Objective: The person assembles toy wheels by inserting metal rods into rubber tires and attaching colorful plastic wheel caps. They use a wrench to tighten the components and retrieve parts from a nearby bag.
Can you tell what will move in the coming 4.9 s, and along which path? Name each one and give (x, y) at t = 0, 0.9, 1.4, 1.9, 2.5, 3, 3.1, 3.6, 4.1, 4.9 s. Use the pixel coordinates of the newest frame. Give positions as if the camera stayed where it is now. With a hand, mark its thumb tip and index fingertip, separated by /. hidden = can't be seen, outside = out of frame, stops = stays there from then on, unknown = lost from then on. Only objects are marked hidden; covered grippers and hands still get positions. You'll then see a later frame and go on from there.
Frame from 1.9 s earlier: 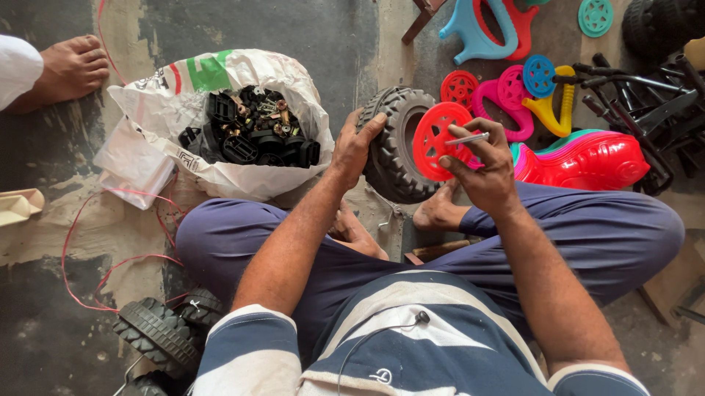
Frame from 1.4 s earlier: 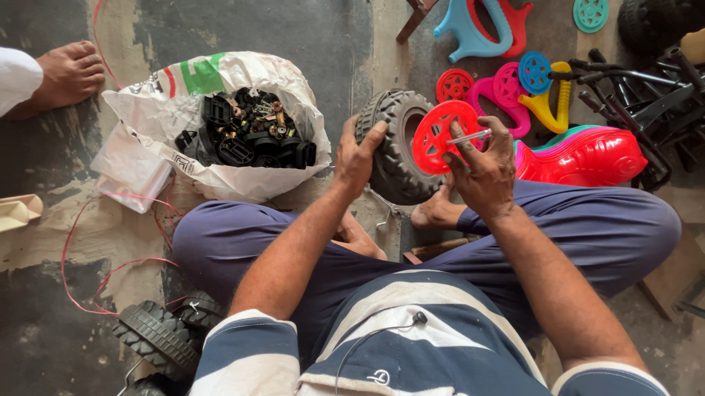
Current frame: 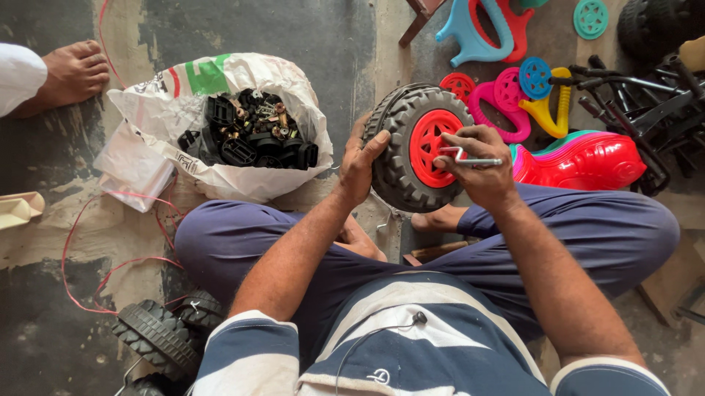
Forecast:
black rubber toy tire: (416, 147) (423, 156) (435, 138) (429, 139) (384, 160) (384, 175) (385, 176) (389, 180) (387, 179) (389, 187)
bent metal axle rod: (463, 160) (463, 170) (420, 152) (398, 156) (439, 123) (436, 135) (437, 136) (440, 143) (440, 141) (454, 155)
red plastic wheel cap: (436, 148) (442, 158) (433, 141) (409, 148) hidden hidden hidden hidden hidden hidden
small black plastic spacer: hidden hidden hidden hidden (484, 171) (528, 130) (522, 126) (519, 126) (509, 136) (497, 141)
left hand: (382, 136)/(383, 115) (385, 137)/(392, 117) (377, 135)/(365, 108) (387, 184)/(384, 163) (362, 183)/(363, 175) (356, 194)/(367, 184) (358, 194)/(368, 182) (360, 195)/(373, 190) (361, 192)/(375, 188) (359, 199)/(370, 202)
right hand: (435, 165)/(445, 137) (459, 166)/(469, 144) (475, 163)/(470, 142) (437, 160)/(473, 131) (466, 172)/(466, 151) (525, 138)/(538, 123) (522, 137)/(539, 122) (516, 137)/(525, 118) (522, 130)/(520, 127) (492, 151)/(487, 134)

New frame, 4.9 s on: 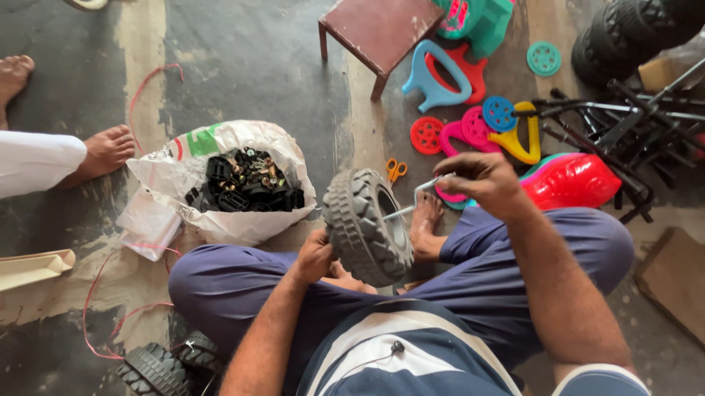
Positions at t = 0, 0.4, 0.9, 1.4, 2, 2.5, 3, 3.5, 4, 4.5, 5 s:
black rubber toy tire: (368, 227) (365, 235) (358, 233) (338, 221) (339, 223) (341, 216) (343, 215) (346, 219) (352, 226) (347, 226) (357, 231)
bent metal axle rod: (418, 192) (412, 206) (410, 195) (378, 168) (370, 178) (369, 171) (376, 174) (382, 179) (394, 192) (389, 182) (404, 193)
red plastic wheel cap: (427, 134) (427, 134) (427, 134) (427, 134) (427, 151) (420, 148) (400, 144) (407, 154) (377, 188) (367, 213) (372, 221)
small black plastic spacer: (446, 176) (411, 206) (375, 224) (351, 210) (353, 210) hidden hidden hidden hidden hidden hidden
left hand: (340, 240)/(351, 242) (333, 246)/(344, 248) (330, 256)/(337, 252) (314, 246)/(322, 234) (314, 250)/(325, 243) (319, 242)/(324, 239) (324, 233)/(330, 233) (326, 234)/(333, 231) (332, 242)/(335, 244) (327, 243)/(338, 240) (329, 249)/(338, 239)
right hand: (443, 186)/(437, 171) (414, 213)/(411, 205) (389, 230)/(384, 218) (392, 178)/(388, 155) (405, 168)/(431, 139) (423, 160)/(427, 150) (423, 155)/(415, 143) (427, 164)/(422, 152) (395, 205)/(387, 184) (380, 233)/(375, 217) (385, 227)/(382, 209)

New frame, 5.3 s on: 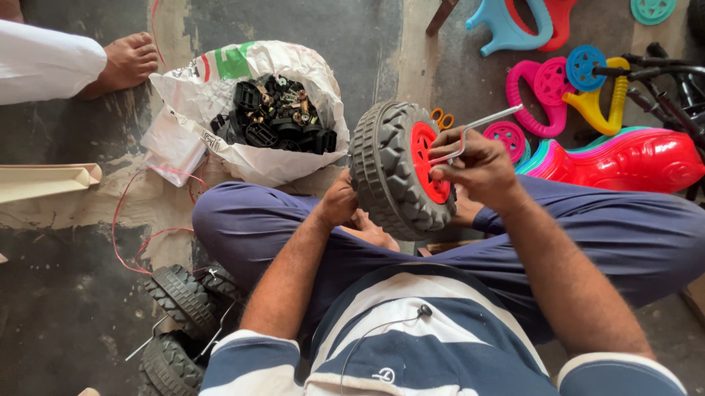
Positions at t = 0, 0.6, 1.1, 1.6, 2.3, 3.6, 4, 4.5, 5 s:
black rubber toy tire: (401, 171) (408, 153) (418, 153) (421, 143) (431, 140) (362, 182) (354, 185) (359, 186) (368, 183)
bent metal axle rod: (464, 134) (457, 106) (464, 110) (457, 94) (462, 94) (419, 136) (410, 140) (414, 128) (419, 130)
red plastic wheel cap: hidden hidden (391, 166) (395, 162) (407, 158) hidden hidden hidden hidden
red plastic wheel cap: (430, 162) (433, 136) (470, 128) (471, 106) (507, 76) (405, 134) stops
small black plastic spacer: hidden hidden hidden hidden hidden hidden hidden (341, 98) (448, 98)
left hand: (369, 187)/(381, 182) (382, 176)/(386, 177) (390, 172)/(396, 168) (392, 167)/(397, 159) (402, 159)/(408, 159) (335, 205)/(341, 203) (330, 208)/(337, 204) (338, 203)/(343, 191) (342, 204)/(354, 198)
right hand: (437, 175)/(436, 153) (439, 159)/(432, 143) (464, 132)/(459, 123) (451, 118)/(461, 103) (487, 82)/(501, 85) (287, 115)/(274, 112) (282, 119)/(282, 114) (348, 98)/(340, 87) (462, 93)/(447, 83)

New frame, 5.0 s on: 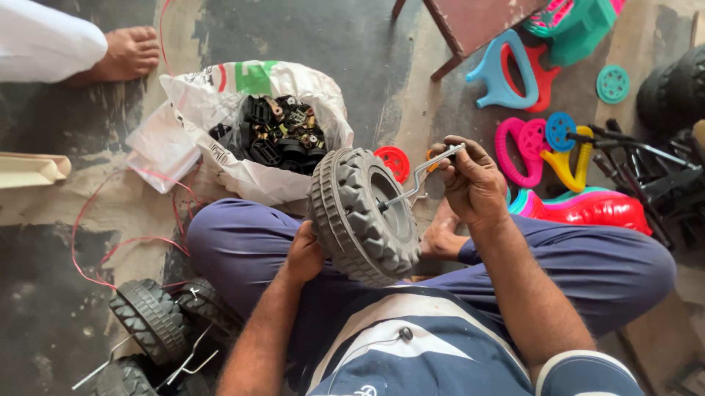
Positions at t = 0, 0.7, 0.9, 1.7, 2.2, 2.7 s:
black rubber toy tire: (363, 217) (370, 226) (374, 224) (373, 230) stops
bent metal axle rod: (419, 175) (431, 190) (432, 190) (434, 203) stops
small black plastic spacer: (451, 152) (437, 187) (433, 197) (494, 174) (488, 180) (468, 189)
left hand: (335, 234)/(348, 230) (340, 241)/(351, 242) stops
right hand: (464, 150)/(452, 138) (405, 227)/(402, 212) (437, 196)/(432, 193) (543, 146)/(514, 154) (532, 151)/(509, 155) (515, 156)/(503, 160)

